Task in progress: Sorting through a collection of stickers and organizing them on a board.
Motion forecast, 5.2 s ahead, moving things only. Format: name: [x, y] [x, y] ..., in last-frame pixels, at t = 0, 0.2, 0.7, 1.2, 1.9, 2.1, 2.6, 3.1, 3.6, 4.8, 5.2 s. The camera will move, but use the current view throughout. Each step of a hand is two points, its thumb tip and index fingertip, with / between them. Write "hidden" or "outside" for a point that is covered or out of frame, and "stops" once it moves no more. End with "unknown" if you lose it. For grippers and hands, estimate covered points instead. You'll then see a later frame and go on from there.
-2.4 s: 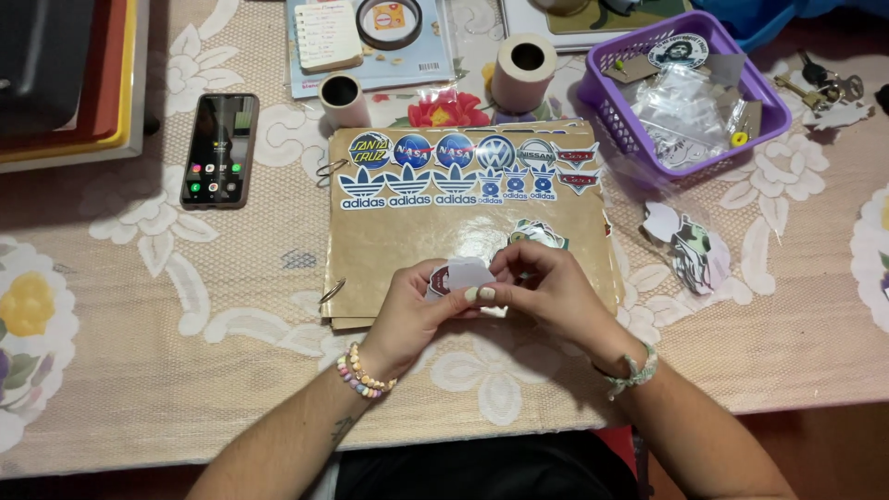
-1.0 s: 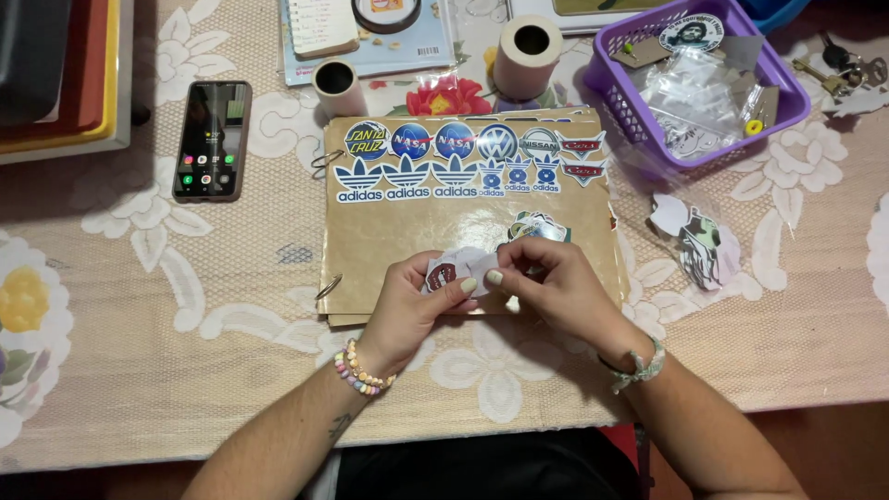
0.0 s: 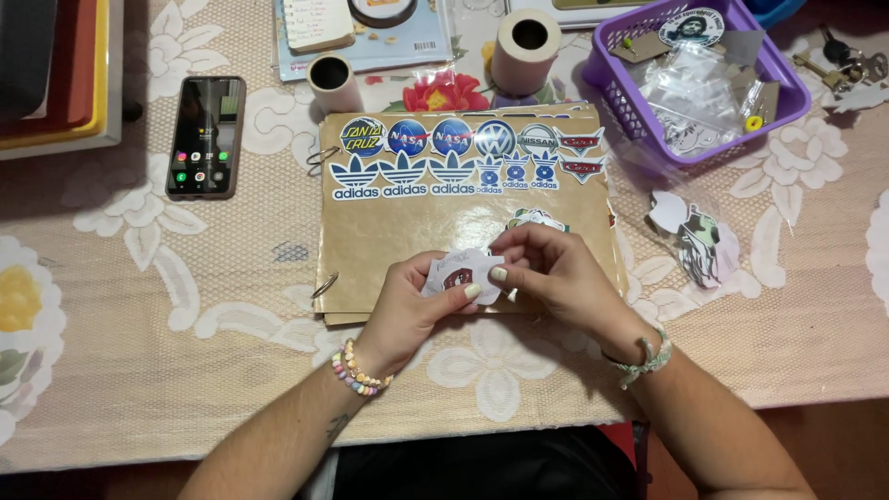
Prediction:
small stack of white-backed stickers: [460, 275] [448, 266] [456, 265] [449, 265] [455, 269] [448, 262] [464, 268] [439, 258] [439, 253] [438, 251] [445, 254]
dark red sticker: [458, 279] [452, 273] [463, 272] [491, 269] hidden hidden hidden hidden hidden hidden hidden
left hand: [478, 290]/[473, 272] [475, 280]/[470, 267] [459, 271]/[469, 260] [470, 281]/[468, 264] [470, 279]/[467, 261] [468, 272]/[465, 258] [468, 278]/[471, 267] [460, 263]/[458, 249] [457, 261]/[455, 246] [436, 255]/[451, 240] [447, 261]/[460, 246]
right hand: [494, 277]/[495, 253] [537, 261]/[540, 250] [568, 234]/[569, 234] [504, 266]/[500, 246] [487, 283]/[492, 254] [519, 257]/[521, 240] [553, 231]/[554, 231] [541, 264]/[547, 250] [561, 254]/[552, 247] [542, 239]/[540, 231] [548, 233]/[545, 222]

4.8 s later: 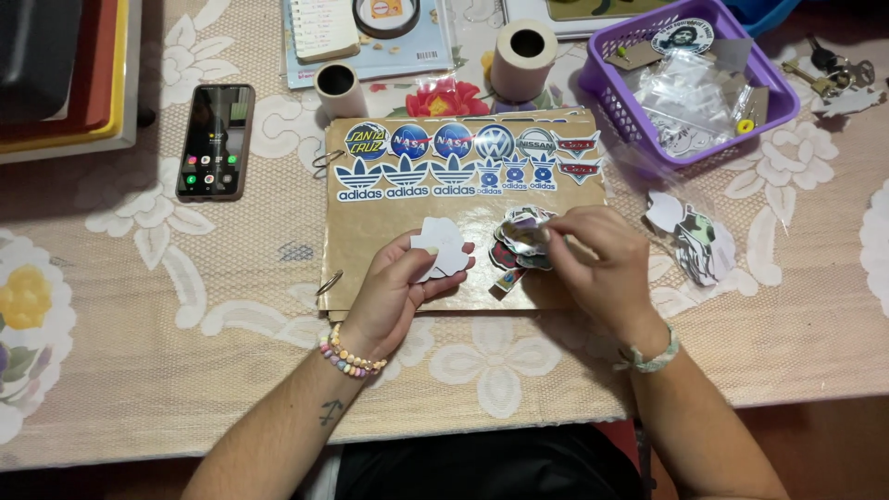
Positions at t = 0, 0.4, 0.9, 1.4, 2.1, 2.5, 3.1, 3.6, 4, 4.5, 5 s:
small stack of white-backed stickers: [439, 247] [446, 251] [451, 263] [446, 255] [453, 268] [436, 246] [452, 259] [445, 264] [437, 238] [285, 185] [241, 198]
dark blue race car sticker: hidden hidden hidden hidden hidden hidden hidden [485, 283] [519, 241] [468, 253] [360, 219]
bearded man portrait sticker: hidden hidden hidden hidden [475, 275] [506, 273] [513, 239] [505, 239] hidden hidden hidden
left hand: [437, 251]/[451, 237] [448, 257]/[460, 243] [470, 274]/[466, 254] [450, 253]/[463, 243] [471, 272]/[467, 257] [453, 250]/[452, 239] [455, 260]/[460, 240] [469, 267]/[467, 246] [434, 239]/[447, 224] [307, 196]/[297, 179] [254, 199]/[247, 190]
right hand: [541, 236]/[538, 228] [546, 231]/[543, 220] [488, 279]/[489, 258] [565, 213]/[567, 217] [494, 275]/[500, 269] [539, 306]/[537, 305] [514, 263]/[522, 241] [505, 281]/[510, 270] [550, 257]/[550, 268] [497, 259]/[487, 265] [391, 227]/[389, 227]

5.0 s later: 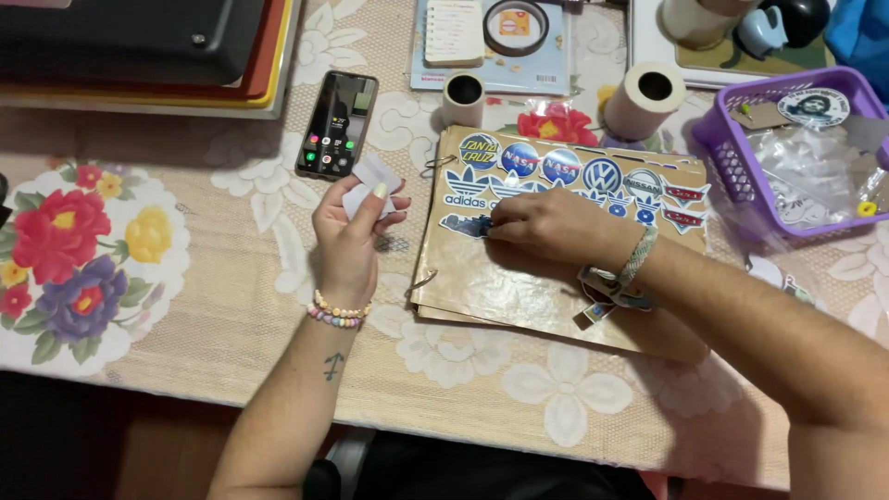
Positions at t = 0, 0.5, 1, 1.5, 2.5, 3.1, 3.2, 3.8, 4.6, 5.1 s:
small stack of white-backed stickers: [371, 186] [422, 214] [491, 240] [521, 275] [559, 307] [602, 346] [611, 331] [608, 288] hidden hidden
pile of colorful stickers: [611, 289] [611, 289] [611, 289] [611, 289] [611, 289] [611, 289] [611, 289] [620, 278] [596, 279] [551, 252]
purple Uno card sticker: hidden hidden [602, 306] [613, 272] [610, 272] [610, 272] [610, 272] hidden hidden hidden
blue rectangular sticker: hidden hidden hidden hidden [584, 337] hidden hidden hidden hidden [565, 239]
green Brazil flag sticker: hidden hidden [661, 291] [661, 291] [661, 291] [661, 291] [661, 291] [661, 291] [661, 291] [634, 303]
left hand: [383, 189]/[376, 179] [439, 220]/[434, 205] [502, 235]/[512, 218] [527, 284]/[516, 276] [543, 331]/[553, 313] [591, 370]/[592, 354] [602, 349]/[602, 339] [606, 328]/[604, 296] [599, 293]/[621, 229] [556, 252]/[561, 234]
right hand: [501, 240]/[496, 238] [501, 229]/[488, 216] [635, 333]/[626, 341] [616, 291]/[620, 282] [620, 343]/[610, 340] [621, 347]/[618, 341] [644, 329]/[646, 310] [619, 286]/[645, 251] [602, 284]/[602, 262] [619, 320]/[629, 273]

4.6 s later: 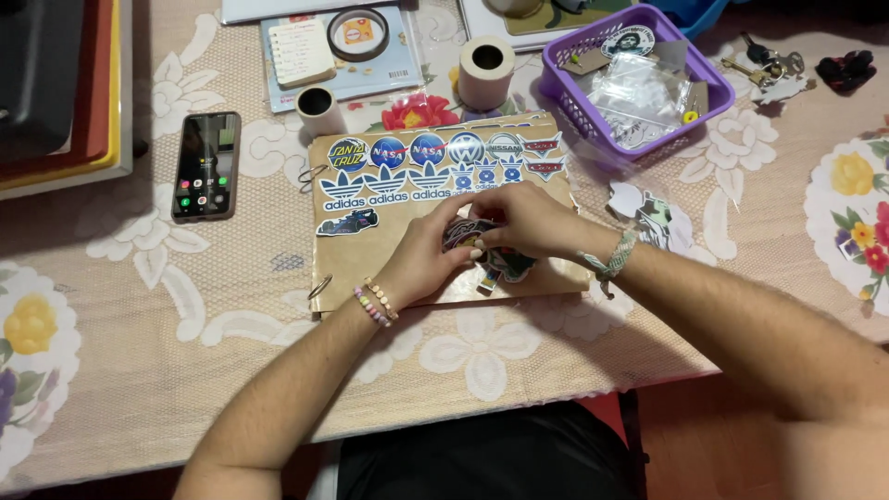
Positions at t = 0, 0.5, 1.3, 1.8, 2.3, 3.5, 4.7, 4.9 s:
pile of colorful stickers: [476, 240] [432, 228] [444, 243] [454, 260] [498, 264] [481, 360] stops
clear plastic bag: [643, 211] [643, 211] [643, 211] [643, 211] [643, 211] [660, 217] [720, 158] [679, 192]
bunch of white and pale green stickers: [650, 218] [650, 218] [650, 218] [650, 218] [650, 218] [667, 222] [702, 163] [661, 189]
blue rectangular sticker: hidden [439, 212] [457, 228] hidden hidden hidden hidden hidden
green Brazil flag sticker: [511, 262] [507, 251] [515, 234] [457, 245] [504, 256] [481, 359] stops
left hand: [478, 252]/[477, 188] [432, 226]/[436, 208] [438, 216]/[443, 217] [450, 242]/[454, 227] [493, 251]/[496, 231] [543, 297]/[549, 271] [628, 223]/[631, 180] [644, 230]/[636, 183]
right hand: [481, 243]/[477, 223] [506, 271]/[505, 227] [502, 244]/[500, 232] [457, 260]/[456, 203] [496, 315]/[512, 303] [667, 251]/[703, 197] [782, 165]/[788, 100] [749, 173]/[743, 147]

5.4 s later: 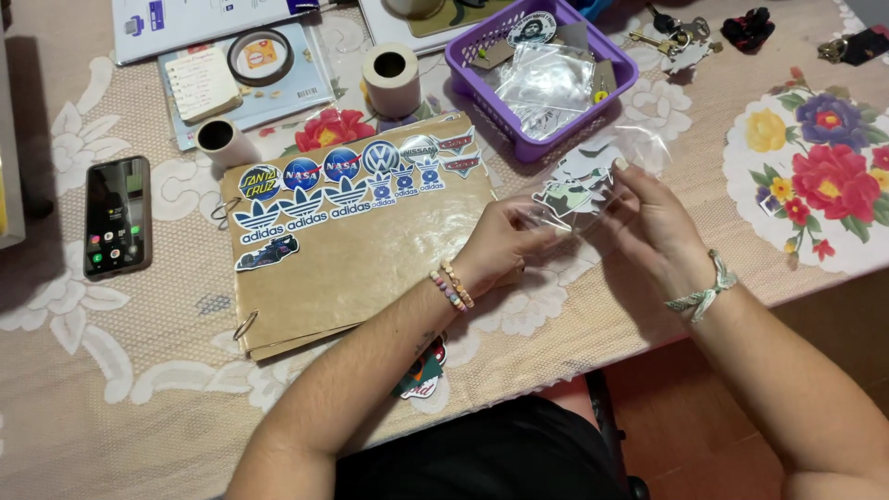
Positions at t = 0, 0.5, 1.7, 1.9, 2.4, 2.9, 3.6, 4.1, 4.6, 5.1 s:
clear plastic bag: [594, 181] [585, 183] [612, 172] [610, 178] [611, 183] [629, 192] [612, 179] stops
bunch of white and pale green stickers: [579, 182] [572, 190] [565, 194] [564, 199] [564, 207] [495, 217] [381, 259] [373, 256] [362, 261] [346, 259]
green and blue cellphone sticker: hidden hidden hidden hidden hidden hidden hidden hidden [376, 254] [381, 272]
left hand: [568, 229]/[561, 217] [563, 228]/[557, 220] [576, 206]/[560, 210] [580, 199]/[563, 203] [581, 203]/[564, 202] [499, 216]/[494, 211] [391, 247]/[401, 240] [366, 247]/[380, 237] [372, 258]/[365, 244] [352, 255]/[347, 239]
right hand: [620, 167]/[621, 168] [593, 162]/[609, 155] [600, 171]/[633, 150] [595, 173]/[627, 150] [609, 167]/[618, 167] [626, 173]/[657, 148] [414, 259]/[391, 253] [413, 247]/[382, 233] [384, 252]/[385, 226] [409, 268]/[410, 268]

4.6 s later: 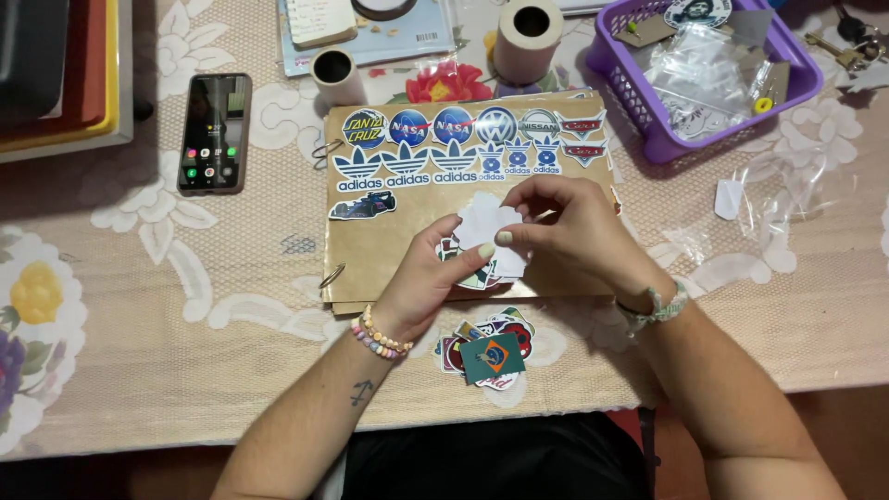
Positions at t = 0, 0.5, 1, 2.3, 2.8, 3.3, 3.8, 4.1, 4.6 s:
bunch of white and pale green stickers: [481, 243] [461, 236] [391, 214] [413, 231] [442, 256] [435, 254] [431, 251] [443, 263] [433, 255]
green and blue cellphone sticker: [497, 239] [519, 266] [509, 316] [461, 370] stops
small blue penguin sticker: hidden hidden [490, 210] [497, 313] [480, 384] stops
blue LOVE lettering sticker: hidden hidden hidden hidden [470, 257] [500, 236] [489, 345] stops
left hand: [494, 242]/[485, 224] [469, 233]/[461, 213] [387, 212]/[385, 193] [411, 225]/[406, 210] [451, 256]/[445, 234] [442, 258]/[434, 234] [438, 250]/[428, 228] [456, 269]/[450, 240] [444, 257]/[436, 235]
right hand: [502, 237]/[507, 208] [542, 266]/[546, 266] [588, 408]/[536, 333] [516, 305]/[512, 298] [472, 263]/[478, 232] [511, 256]/[519, 243] [537, 327]/[536, 314] [484, 285]/[502, 242] [452, 289]/[461, 256]

